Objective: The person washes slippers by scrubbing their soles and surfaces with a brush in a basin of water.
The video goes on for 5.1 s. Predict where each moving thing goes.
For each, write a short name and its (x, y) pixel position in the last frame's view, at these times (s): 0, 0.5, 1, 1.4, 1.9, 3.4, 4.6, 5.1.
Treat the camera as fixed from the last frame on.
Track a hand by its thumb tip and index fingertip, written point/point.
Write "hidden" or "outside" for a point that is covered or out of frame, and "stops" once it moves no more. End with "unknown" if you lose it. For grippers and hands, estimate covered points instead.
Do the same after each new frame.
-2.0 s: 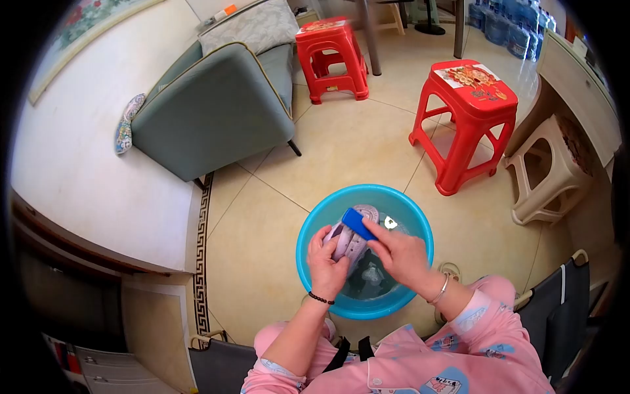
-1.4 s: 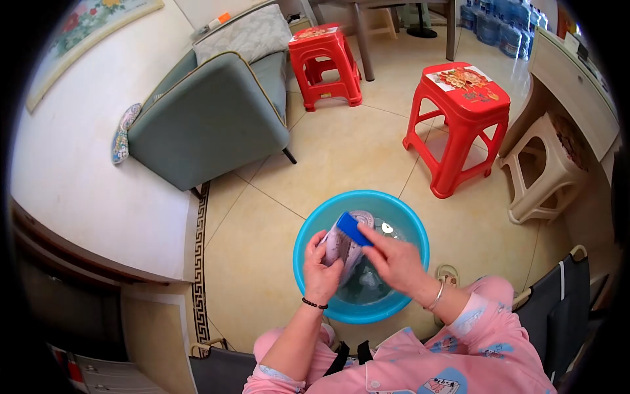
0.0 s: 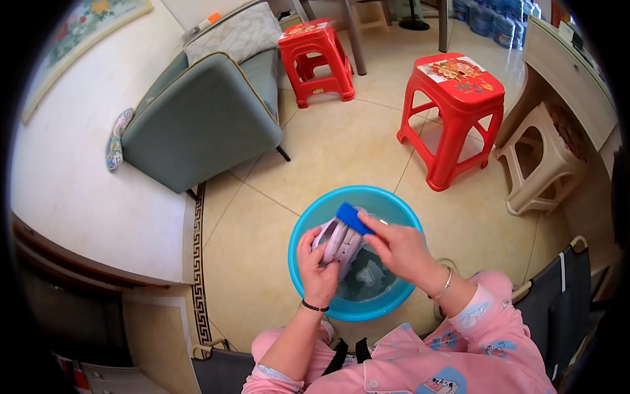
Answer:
blue scrub brush with red handle: (353, 220) (353, 215) (359, 215) (359, 220) (338, 244) (345, 223) (400, 189) (394, 192)
lilac slide slipper: (337, 242) (336, 242) (331, 239) (332, 239) (336, 231) (336, 250) (382, 245) (370, 250)
left hand: (332, 262)/(333, 241) (337, 257)/(334, 240) (331, 255)/(330, 240) (328, 257)/(315, 233) (335, 256)/(328, 233) (339, 255)/(334, 240) (386, 273)/(378, 243) (381, 274)/(381, 246)
right hand: (367, 239)/(361, 214) (362, 237)/(359, 210) (370, 232)/(365, 209) (369, 234)/(366, 224) (353, 259)/(350, 229) (354, 242)/(350, 215) (407, 215)/(409, 179) (401, 217)/(404, 182)

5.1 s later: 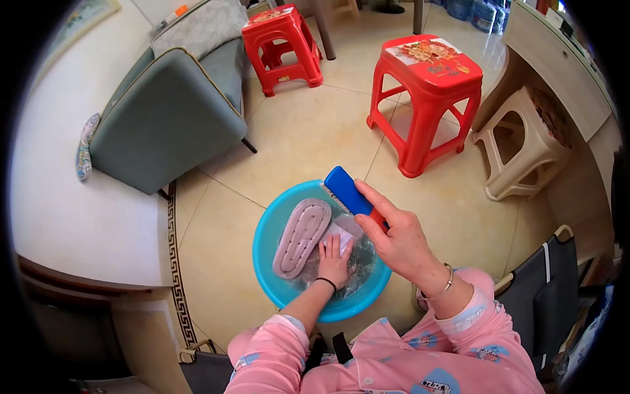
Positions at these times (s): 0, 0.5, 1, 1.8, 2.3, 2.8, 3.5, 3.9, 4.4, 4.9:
blue scrub brush with red handle: (349, 193) (345, 194) (349, 224) (346, 211) (343, 215) stops
lilac slide slipper: (339, 244) (336, 249) (336, 272) (324, 278) (338, 256) (324, 254) (339, 259) (334, 262) stops
lilac slide slipper: (301, 237) (301, 237) (301, 237) (301, 237) (301, 237) (301, 237) (301, 237) (301, 237) (305, 243) (316, 250)
left hand: (352, 269)/(350, 240) (340, 261)/(348, 239) (346, 283)/(323, 247) (331, 263)/(325, 267) (343, 277)/(333, 248) (326, 264)/(320, 247) (336, 272)/(317, 239) (336, 272)/(318, 252) (311, 252)/(288, 242) (318, 270)/(311, 254)
right hand: (358, 221)/(360, 181) (357, 220)/(357, 185) (363, 239)/(359, 222) (359, 228)/(356, 212) stops

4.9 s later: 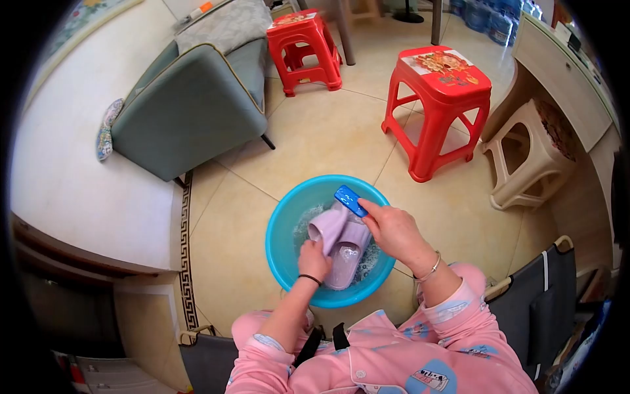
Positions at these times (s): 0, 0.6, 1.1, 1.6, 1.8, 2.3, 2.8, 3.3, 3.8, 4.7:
blue scrub brush with red handle: (351, 201) (348, 206) (348, 204) (352, 200) (351, 202) (332, 200) (335, 206) (352, 188) (321, 227) (356, 203)
lilac slide slipper: (328, 229) (328, 238) (327, 233) (329, 230) (321, 229) (305, 235) (313, 226) (321, 219) (325, 221) (307, 228)
left hand: (326, 259)/(320, 244) (341, 257)/(328, 245) (339, 267)/(326, 245) (337, 264)/(325, 243) (334, 251)/(319, 237) (291, 228)/(321, 227) (315, 233)/(303, 227) (322, 240)/(313, 223) (320, 247)/(316, 229) (308, 235)/(317, 229)
right hand: (367, 220)/(364, 204) (364, 223)/(360, 208) (364, 222)/(360, 206) (367, 218)/(365, 202) (366, 219)/(363, 202) (345, 217)/(342, 202) (344, 223)/(346, 208) (359, 208)/(359, 196) (339, 246)/(328, 227) (361, 220)/(366, 206)

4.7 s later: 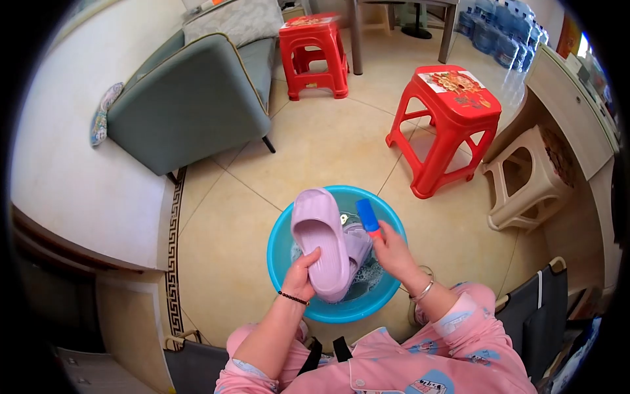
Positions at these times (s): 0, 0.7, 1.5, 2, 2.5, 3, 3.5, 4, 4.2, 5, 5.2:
blue scrub brush with red handle: (368, 218) (351, 285) (346, 287) (346, 290) (344, 291) (343, 288) (342, 282) (353, 288) (360, 225) (315, 258) (333, 230)
lilac slide slipper: (320, 241) (312, 231) (313, 232) (316, 236) (317, 236) (315, 234) (298, 225) (309, 225) (301, 229) (315, 223) (326, 231)
left hand: (318, 248)/(326, 242) (314, 239)/(323, 233) (312, 243)/(322, 237) (315, 246)/(323, 239) (316, 245)/(324, 238) (314, 243)/(323, 236) (301, 235)/(306, 224) (312, 238)/(312, 224) (316, 250)/(310, 227) (324, 271)/(320, 241) (329, 273)/(320, 232)
right hand: (374, 235)/(378, 221) (364, 387)/outside (350, 381)/(342, 391) (358, 377)/(350, 386) (358, 378)/(352, 386) (344, 381)/(340, 387) (337, 272)/(339, 263) (341, 280)/(338, 278) (361, 248)/(364, 252) (337, 278)/(326, 255) (353, 251)/(344, 230)

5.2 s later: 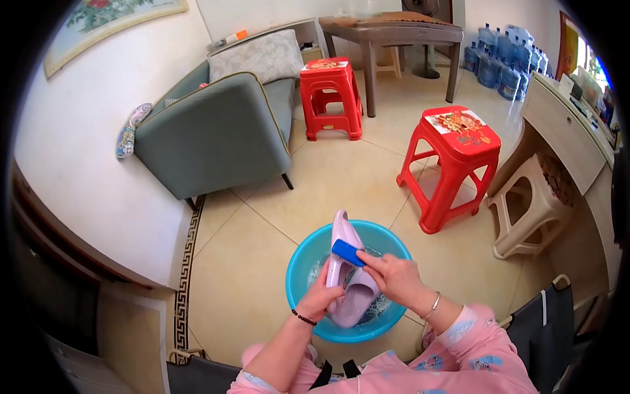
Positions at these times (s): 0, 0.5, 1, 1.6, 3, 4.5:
blue scrub brush with red handle: (349, 253) (362, 238) (358, 244) (367, 236) (341, 262) (346, 264)
lilac slide slipper: (343, 256) (348, 256) (349, 257) (352, 262) (337, 273) (332, 277)
left hand: (344, 292)/(337, 257) (345, 292)/(336, 259) (341, 294)/(340, 259) (336, 297)/(344, 265) (317, 284)/(316, 274) (310, 283)/(312, 271)
right hand: (366, 271)/(359, 253) (375, 259)/(371, 240) (375, 261)/(371, 245) (378, 258)/(373, 244) (352, 280)/(347, 264) (353, 280)/(346, 262)

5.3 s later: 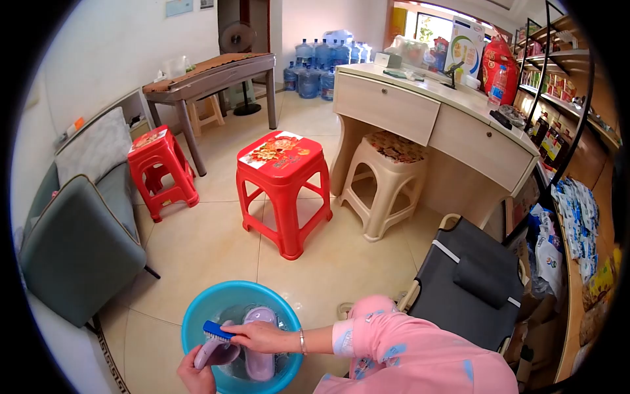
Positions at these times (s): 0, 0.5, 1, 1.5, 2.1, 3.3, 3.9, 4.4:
blue scrub brush with red handle: (219, 333) (213, 337) (207, 347) (209, 331) (210, 336) (218, 334) (222, 347) (219, 323)
lilac slide slipper: (218, 348) (215, 346) (214, 340) (213, 339) (212, 334) (217, 328) (210, 326) (215, 326)
left hand: (203, 362)/(197, 347) (205, 358)/(200, 346) (208, 358)/(202, 344) (208, 353)/(200, 341) (204, 348)/(197, 340) (201, 346)/(215, 330) (194, 340)/(212, 325) (199, 342)/(216, 327)
right hand: (232, 341)/(219, 329) (231, 348)/(219, 335) (228, 355)/(213, 341) (230, 345)/(217, 330) (232, 349)/(218, 334) (238, 344)/(222, 331) (243, 355)/(228, 345) (237, 337)/(223, 322)

